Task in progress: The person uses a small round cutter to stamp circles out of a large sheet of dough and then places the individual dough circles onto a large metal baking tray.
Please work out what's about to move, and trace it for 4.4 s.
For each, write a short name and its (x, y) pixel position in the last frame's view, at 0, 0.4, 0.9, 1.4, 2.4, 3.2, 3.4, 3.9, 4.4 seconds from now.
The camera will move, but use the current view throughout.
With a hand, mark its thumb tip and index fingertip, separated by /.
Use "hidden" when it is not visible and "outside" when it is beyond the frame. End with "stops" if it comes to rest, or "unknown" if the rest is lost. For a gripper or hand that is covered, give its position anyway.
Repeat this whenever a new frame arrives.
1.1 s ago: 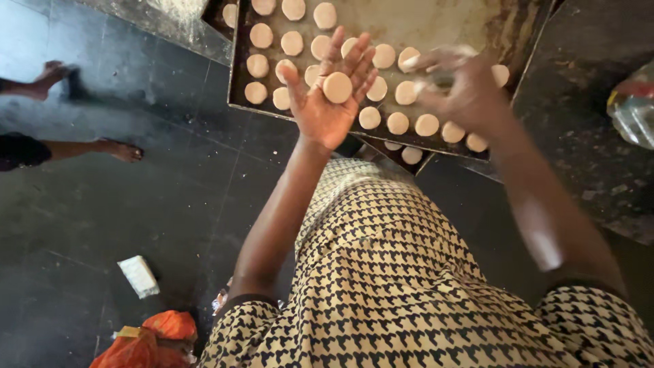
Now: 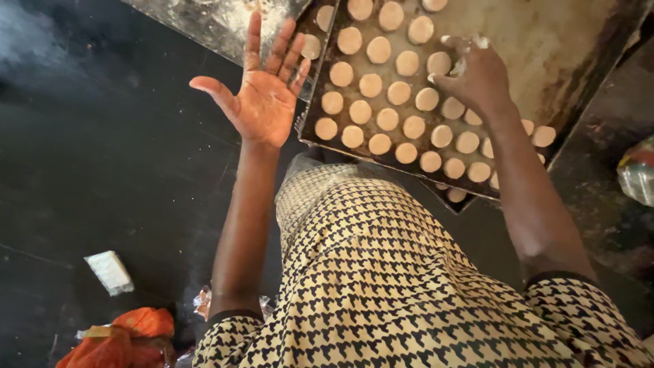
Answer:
small round metal cutter: (465, 56) (458, 61) (496, 87) (434, 74) outside outside hidden outside hidden
round dough circle: (439, 64) (436, 71) (462, 78) (462, 78) hidden hidden hidden hidden hidden
left hand: (193, 85)/(258, 20) (193, 62)/(265, 5) (330, 68)/(333, 48) (410, 103)/(416, 63) (88, 31)/outside outside outside outside outside
right hand: (433, 80)/(447, 42) (426, 84)/(440, 60) (542, 59)/(522, 55) (465, 78)/(432, 59) outside outside unknown

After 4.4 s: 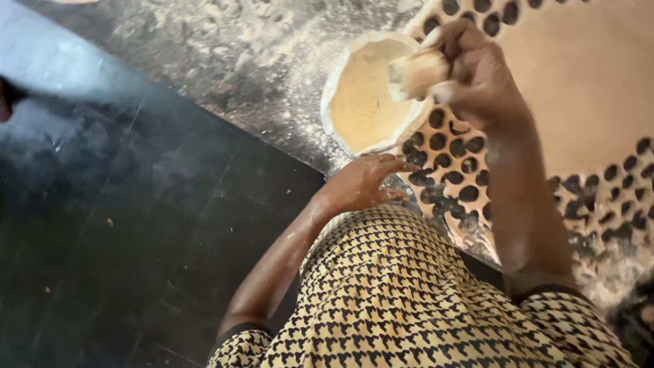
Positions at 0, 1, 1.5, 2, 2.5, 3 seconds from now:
small round metal cutter: (417, 75) (531, 156) (503, 169) (505, 132) (499, 123) (562, 138)
left hand: (409, 200)/(418, 166) (449, 165)/(447, 162) (487, 200)/(490, 141) (461, 172)/(461, 130) (459, 170)/(452, 128) (479, 135)/(472, 114)
right hand: (416, 90)/(421, 53) (565, 169)/(528, 156) (513, 178)/(514, 163) (500, 142)/(514, 122) (489, 136)/(501, 120) (581, 150)/(581, 131)

